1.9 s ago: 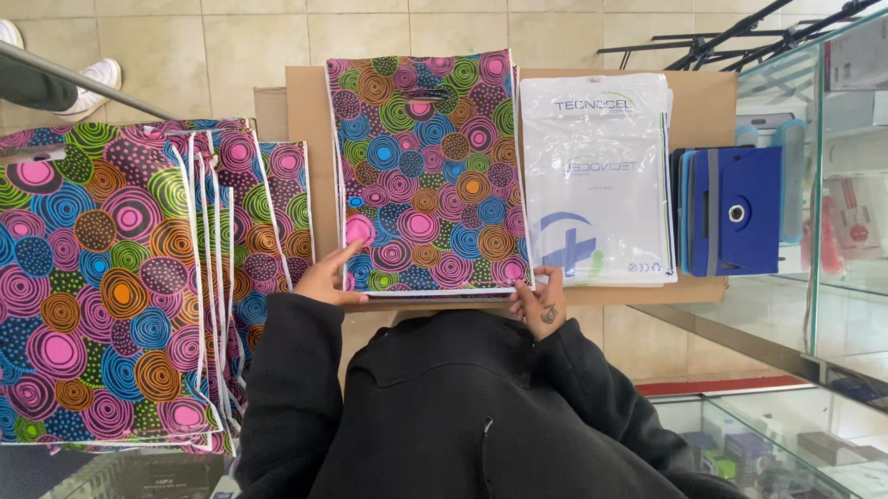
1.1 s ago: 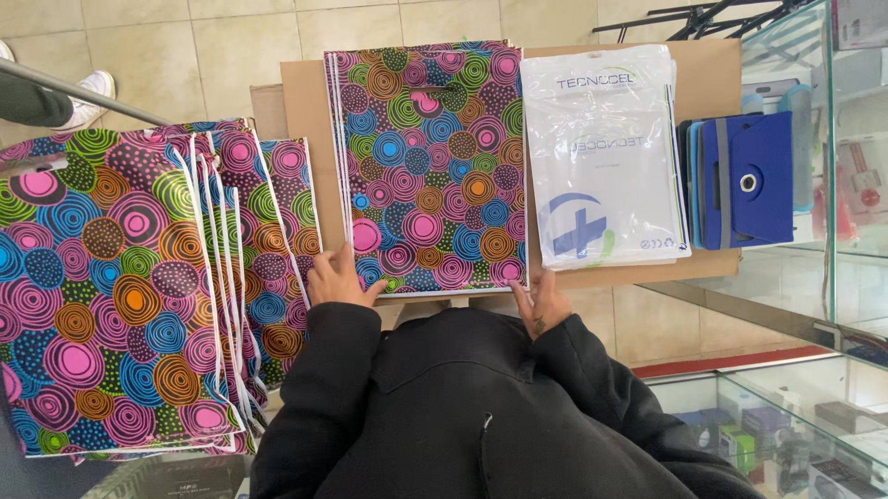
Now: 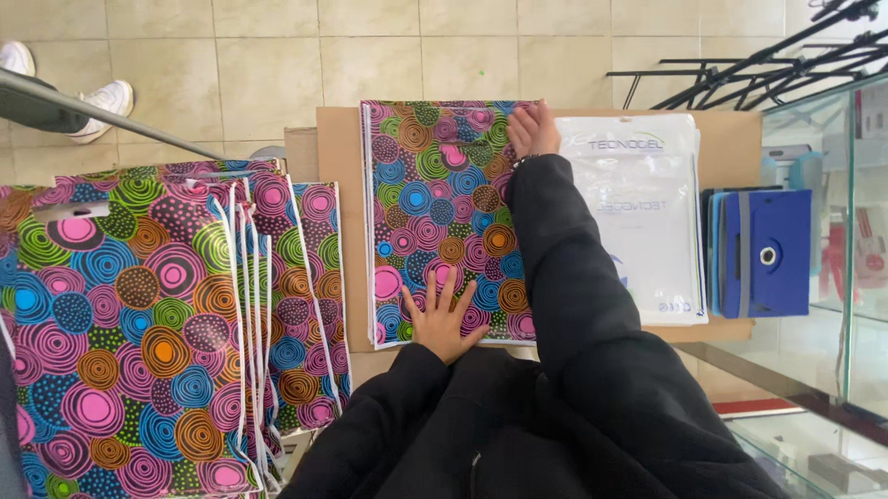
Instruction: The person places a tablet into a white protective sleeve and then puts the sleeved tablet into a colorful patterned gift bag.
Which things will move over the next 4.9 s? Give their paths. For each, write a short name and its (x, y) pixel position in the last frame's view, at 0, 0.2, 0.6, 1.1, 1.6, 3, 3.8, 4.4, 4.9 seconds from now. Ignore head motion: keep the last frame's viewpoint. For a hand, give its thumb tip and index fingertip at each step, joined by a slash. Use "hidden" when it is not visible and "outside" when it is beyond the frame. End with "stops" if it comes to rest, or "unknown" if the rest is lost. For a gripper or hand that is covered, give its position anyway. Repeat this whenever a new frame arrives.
colorful circle-patterned gift bag: (122, 340) (122, 340) (122, 340) (122, 340) (122, 340) (93, 356) (88, 301) (422, 250) (512, 331)
left hand: (491, 322)/(478, 277) (492, 319)/(475, 278) (496, 318)/(478, 271) (418, 305)/(374, 277) (411, 310)/(367, 290) (27, 371)/(5, 353) outside (159, 456)/(141, 466) (371, 343)/(369, 324)
right hand: (537, 101)/(521, 110) (430, 153)/(413, 164) (410, 113)/(410, 102) (506, 324)/(539, 294) (513, 321)/(535, 289) (163, 410)/(156, 358) (212, 322)/(219, 289) (431, 337)/(450, 312) (529, 315)/(545, 294)

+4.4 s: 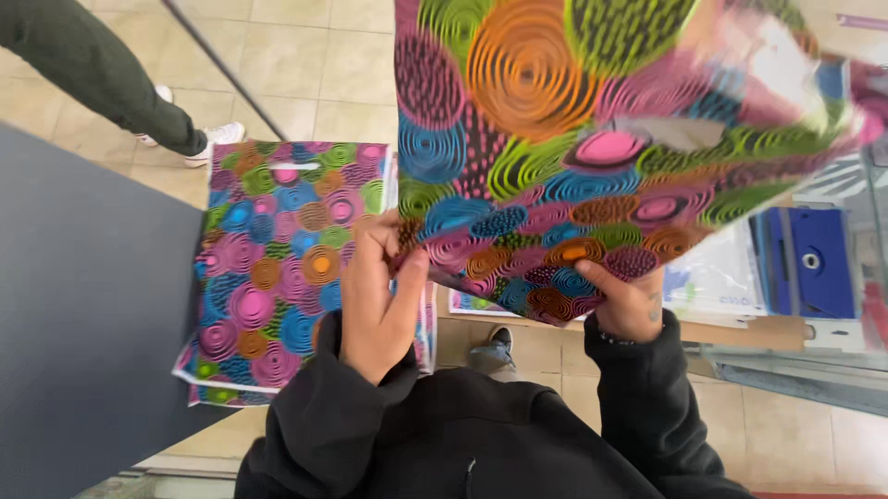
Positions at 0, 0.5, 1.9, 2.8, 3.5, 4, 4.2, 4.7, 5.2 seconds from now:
colorful circle-patterned gift bag: (576, 173) (602, 304) (516, 244) (514, 249) (596, 229) stops
white Tecnocel plastic sleeve: hidden hidden hidden (674, 192) (562, 227) (502, 253) (497, 254) (496, 253) (504, 253)
black tablet case with gray strap: hidden hidden hidden (631, 213) (515, 242) (482, 252) (480, 254) (482, 254) (488, 254)
left hand: (416, 256)/(397, 267) (479, 301)/(477, 286) (446, 249)/(394, 247) (492, 272)/(451, 250) (456, 282)/(447, 264) (524, 285)/(505, 256) (581, 291)/(560, 276) (558, 286)/(551, 285) (550, 284)/(544, 282)
right hand: (564, 257)/(581, 238) (622, 282)/(635, 266) (604, 234)/(589, 220) (699, 188)/(688, 165) (662, 214)/(659, 181) (575, 261)/(565, 253) (567, 270)/(561, 269) (561, 273)/(556, 270) (564, 276)/(568, 269)

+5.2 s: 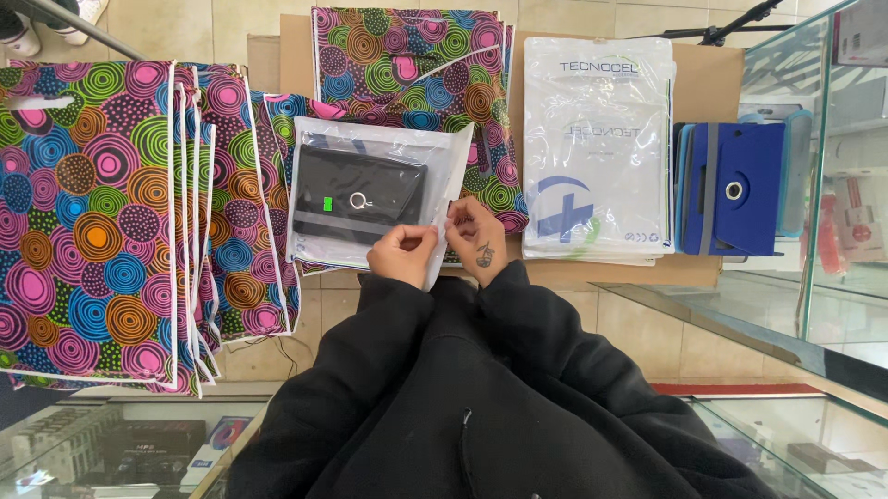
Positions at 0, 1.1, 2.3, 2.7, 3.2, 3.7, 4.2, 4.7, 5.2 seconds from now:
white Tecnocel plastic sleeve: (377, 197) (392, 209) (386, 200) (368, 125) (403, 128) (573, 144) (571, 163) (601, 148) (601, 148)
black tablet case with gray strap: (358, 200) (354, 205) (541, 202) (646, 139) (471, 195) (685, 193) (725, 175) (704, 165) (714, 200)
left hand: (436, 230)/(430, 228) (436, 248)/(439, 267) (359, 176)/(328, 162) (275, 125)/(267, 121) (351, 147)/(344, 133) (533, 144)/(524, 112) (537, 161)/(510, 134) (626, 142)/(617, 121) (688, 157)/(668, 129)
right hand: (449, 221)/(452, 213) (431, 227)/(439, 228) (606, 203)/(600, 174) (663, 208)/(654, 174) (539, 230)/(528, 218) (740, 248)/(735, 224) (789, 224)/(777, 205) (728, 232)/(722, 212) (701, 265)/(692, 263)

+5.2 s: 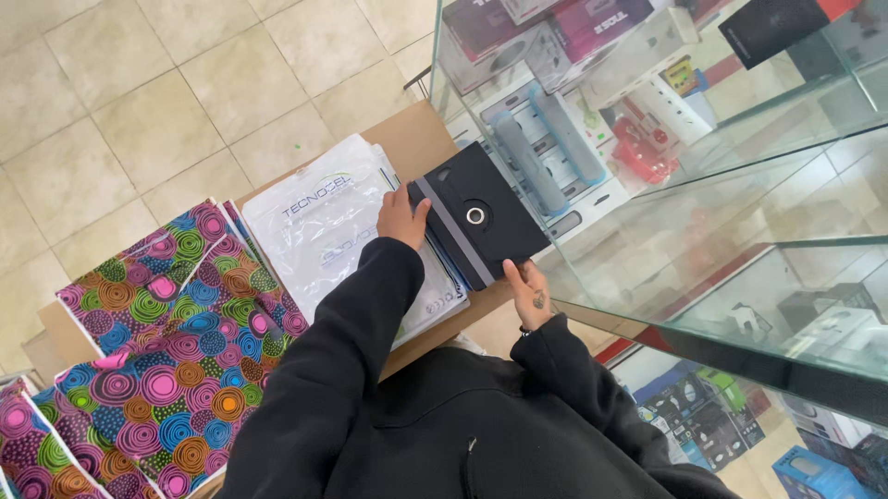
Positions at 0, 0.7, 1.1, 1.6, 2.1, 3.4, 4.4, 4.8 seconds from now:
colorful circle-patterned gift bag: (180, 388) (180, 388) (180, 388) (206, 381) (206, 370) (189, 337) (190, 347) (181, 340)
left hand: (429, 199)/(407, 182) (388, 219)/(369, 203) (239, 322)/(228, 316) (118, 345)/(125, 332) (46, 413)/(63, 405) (165, 462)/(154, 446) (325, 391)/(302, 348) (324, 384)/(298, 346)
right hand: (512, 265)/(510, 264) (474, 260)/(491, 290) (347, 319)/(378, 330) (245, 286)/(240, 274) (240, 213)/(239, 208) (319, 367)/(325, 336) (222, 209)/(218, 194) (213, 205)/(208, 204)

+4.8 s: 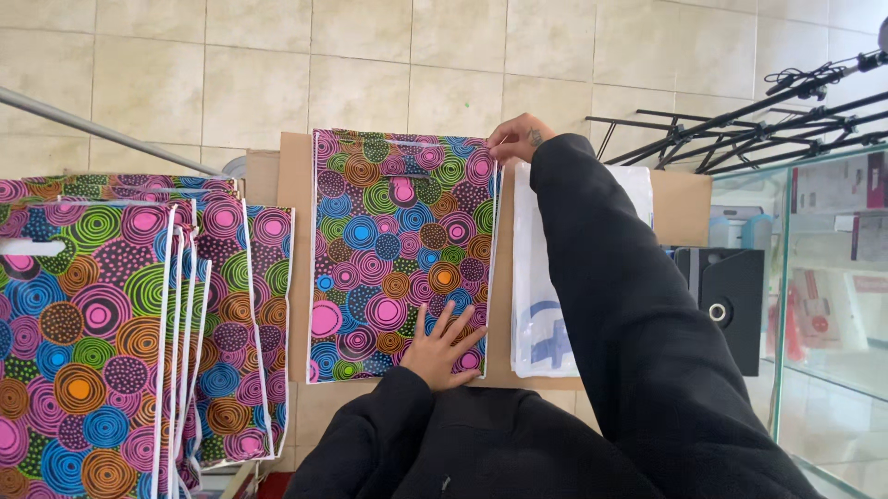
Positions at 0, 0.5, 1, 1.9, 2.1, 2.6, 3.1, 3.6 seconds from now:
left hand: (482, 371)/(491, 327) (487, 371)/(496, 325) (485, 369)/(496, 325) (455, 330)/(459, 306) (426, 336)/(414, 301) (423, 344)/(404, 300) (414, 343)/(401, 302) (394, 333)/(390, 300)
right hand: (488, 155)/(484, 151) (493, 146)/(483, 153) (496, 157)/(499, 152) (405, 244)/(404, 251) (393, 251)/(391, 260) (404, 129)/(393, 128) (517, 154)/(510, 150) (417, 361)/(436, 329)

